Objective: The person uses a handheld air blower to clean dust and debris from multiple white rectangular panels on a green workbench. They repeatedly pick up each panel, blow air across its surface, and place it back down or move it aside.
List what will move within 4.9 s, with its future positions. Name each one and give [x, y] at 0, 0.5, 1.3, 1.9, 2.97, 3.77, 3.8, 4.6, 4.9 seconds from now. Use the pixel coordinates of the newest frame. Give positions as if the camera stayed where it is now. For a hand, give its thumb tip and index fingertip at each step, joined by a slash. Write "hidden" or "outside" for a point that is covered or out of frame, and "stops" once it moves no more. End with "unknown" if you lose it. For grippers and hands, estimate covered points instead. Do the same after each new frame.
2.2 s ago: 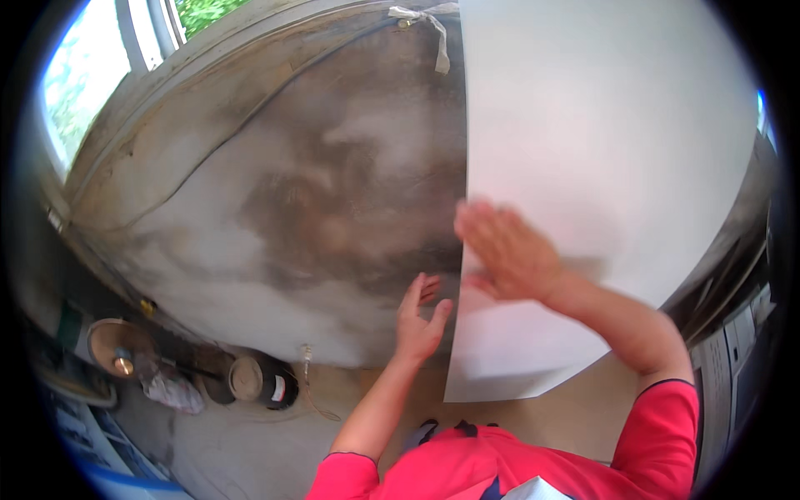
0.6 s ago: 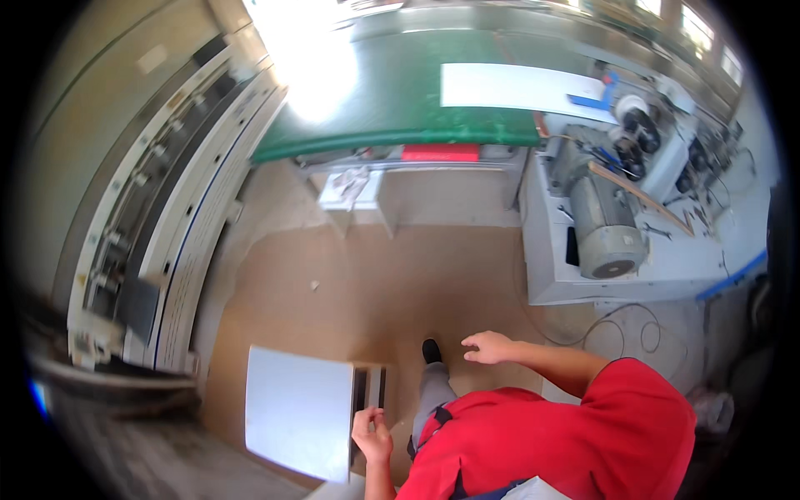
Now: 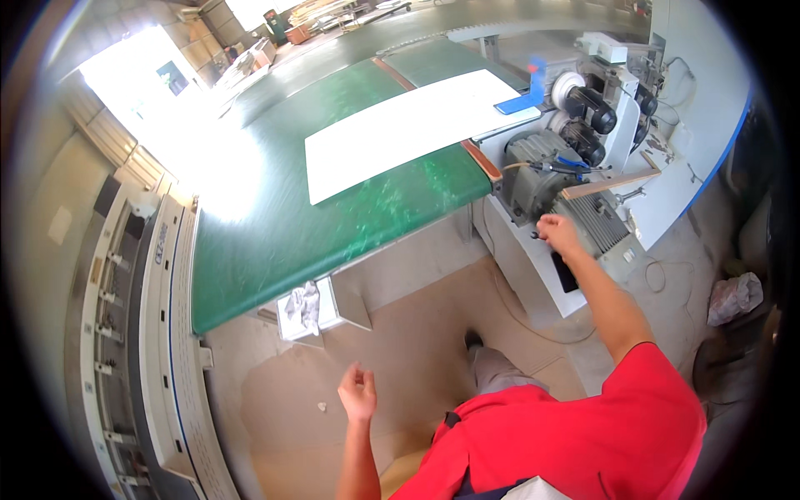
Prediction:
white rectangular panel: [415, 125] [389, 115] [365, 146] [373, 231] outside outside outside outside outside
blue and black air blow gun: [569, 164] [569, 164] [569, 164] [569, 164] [569, 164] [569, 164] [569, 164] [454, 152] [392, 151]
left hand: [368, 370]/[359, 362] [368, 180]/[356, 170] [365, 195]/[345, 189] [336, 324]/[343, 335] outside [439, 490]/outside [443, 476]/[422, 491] [436, 436]/[417, 451] outside
right hand: [538, 222]/[539, 220] [442, 102]/[444, 92] [408, 133]/[415, 120] [444, 241]/[450, 227] [418, 449]/[431, 441] [514, 190]/[516, 189] [526, 179]/[529, 181] [566, 133]/[566, 128] [383, 181]/[378, 181]

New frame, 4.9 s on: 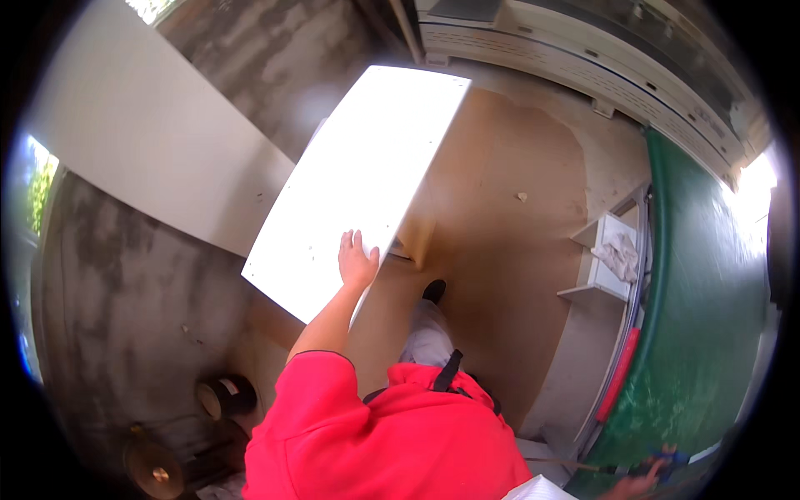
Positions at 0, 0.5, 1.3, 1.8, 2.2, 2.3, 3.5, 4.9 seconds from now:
white rectangular panel: [350, 181] [355, 175] [351, 160] [362, 165] [372, 156] [382, 159] [379, 167] hidden
blue and black air blow gun: [662, 462] [398, 161] [385, 137] [409, 124] [432, 124] [465, 88] [525, 230] [613, 486]
left hand: [372, 251]/[355, 234] [313, 198]/[292, 197] [309, 183]/[295, 182] [304, 187]/[297, 188] [358, 119]/[344, 113] [379, 95]/[365, 88] [421, 295]/[416, 276] [641, 393]/[651, 389]
right hand: [655, 427]/[659, 421] [421, 186]/[431, 187] [420, 158]/[421, 161] [440, 153]/[442, 157] [466, 142]/[470, 148] [487, 125]/[492, 131] [521, 266]/[526, 271] [602, 473]/[597, 464]

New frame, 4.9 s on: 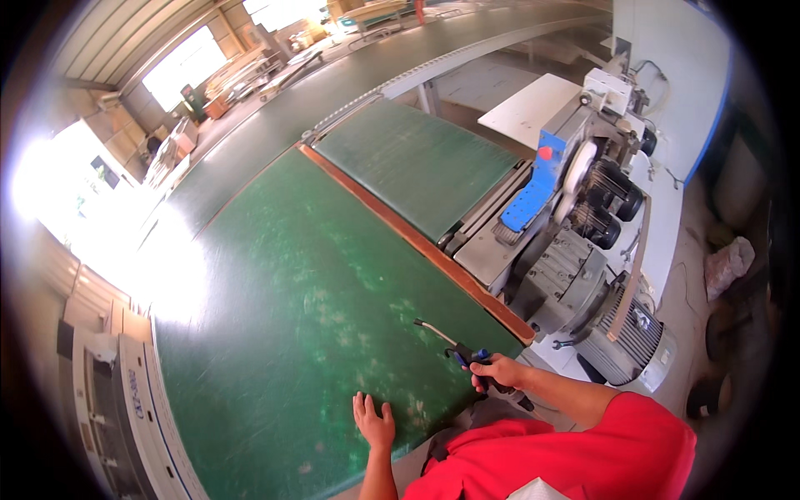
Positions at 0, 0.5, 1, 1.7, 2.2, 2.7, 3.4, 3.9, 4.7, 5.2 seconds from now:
white rectangular panel: [531, 110] [531, 110] [531, 110] [531, 110] [531, 110] [433, 209] [374, 284] [371, 409] outside hidden
blue and black air blow gun: [471, 357] [452, 389] [481, 362] [504, 270] [497, 240] [579, 289] [505, 245] [527, 377] [518, 439] outside
left hand: [384, 405]/[369, 396] [366, 391]/[353, 380] [353, 402]/[339, 390] [386, 340]/[372, 325] [404, 266]/[391, 250] [367, 223]/[353, 218] [323, 313]/[314, 308] [329, 398]/[317, 396] outside unknown
right hand: [471, 366]/[472, 377] [452, 395]/[454, 404] [478, 366]/[483, 378] [511, 259]/[518, 273] [500, 241]/[510, 254] [577, 301]/[577, 311] [498, 271]/[503, 285] [521, 385]/[523, 397] [515, 433]/[520, 443] outside

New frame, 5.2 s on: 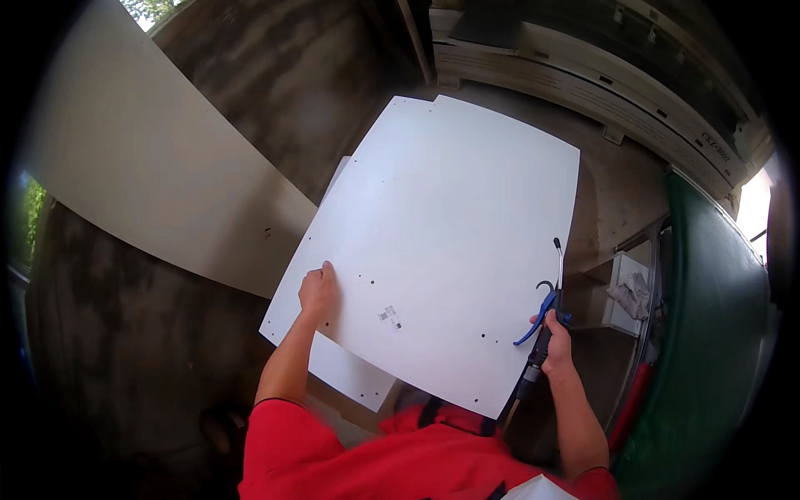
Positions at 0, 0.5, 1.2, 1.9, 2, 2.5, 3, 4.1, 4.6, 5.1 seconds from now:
white rectangular panel: [450, 244] [442, 257] [413, 196] [416, 166] stops
white rectangular panel: hidden hidden hidden hidden hidden hidden outside outside outside [656, 477]
blue and black air blow gun: [550, 306] [607, 244] [573, 152] [583, 155] [582, 154] [598, 164] [586, 276] [568, 489] [626, 481] outside
left hand: [328, 263]/[331, 282] [424, 293]/[395, 274] [491, 225]/[471, 204] [503, 132]/[496, 115] [418, 97]/[397, 87] [519, 154]/[510, 132] [501, 199]/[505, 184] [651, 336]/[651, 336] [643, 392]/[645, 391] [639, 420]/[647, 416]
right hand: [553, 310]/[539, 319] [595, 266]/[597, 281] [565, 176]/[574, 188] [581, 160]/[584, 169] [575, 166]/[578, 175] [592, 173]/[590, 187] [586, 280]/[574, 274] [580, 479]/[572, 471] [629, 469]/[620, 468] outside

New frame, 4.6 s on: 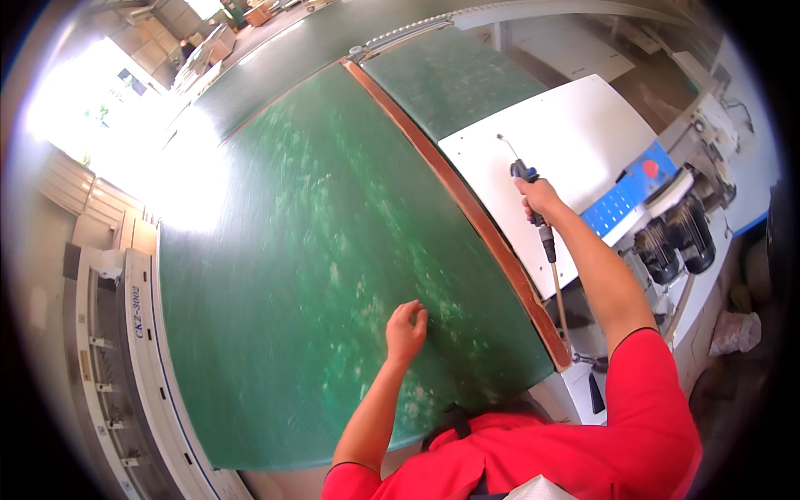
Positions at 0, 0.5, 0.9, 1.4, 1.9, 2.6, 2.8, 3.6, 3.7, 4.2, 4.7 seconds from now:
white rectangular panel: [550, 169] [521, 192] [493, 218] [460, 243] [422, 357] outside outside outside stops
blue and black air blow gun: [524, 176] [574, 138] [586, 122] [553, 126] [483, 193] [384, 421] outside outside outside outside outside
left hand: [422, 311]/[417, 304] [451, 266]/[434, 251] [425, 311]/[399, 294] [389, 364]/[358, 359] [366, 465]/[373, 472] outside outside outside outside outside outside
right hand: [509, 194]/[519, 211] [561, 135]/[565, 149] [584, 119]/[583, 130] [545, 129]/[548, 137] [470, 196]/[473, 198] [371, 424]/[374, 420] outside outside outside outside outside

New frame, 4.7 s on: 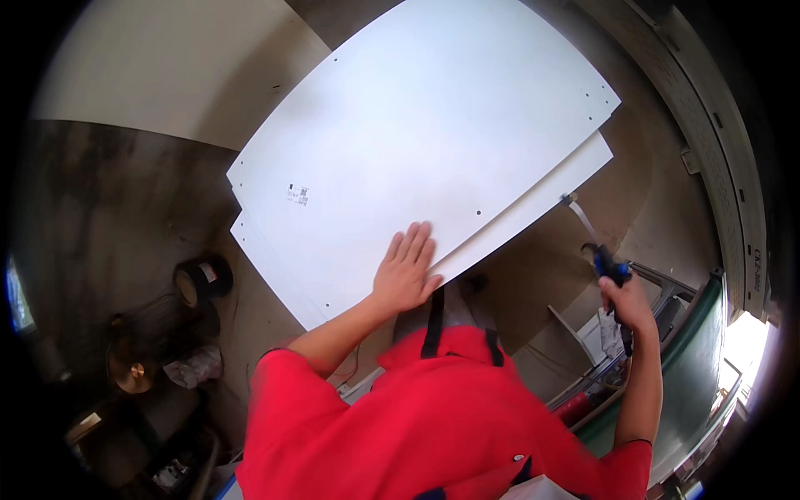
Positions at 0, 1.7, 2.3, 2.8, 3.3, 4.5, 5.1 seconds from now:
white rectangular panel: hidden outside outside outside outside outside [607, 451]
blue and black air blow gun: [609, 265] [535, 401] [509, 450] outside [528, 493] [495, 467] [523, 440]
left hand: [440, 277]/[430, 239] [534, 340]/[528, 335] [623, 308]/[613, 310] [609, 428]/[606, 424] [551, 467]/[555, 465] [613, 437]/[614, 436] [638, 340]/[632, 323]
right hand: [602, 279]/[608, 295] [532, 401]/[524, 393] [497, 456]/[496, 451] outside/[477, 496] [526, 493]/[521, 492] [496, 466]/[494, 464] [522, 441]/[518, 437]

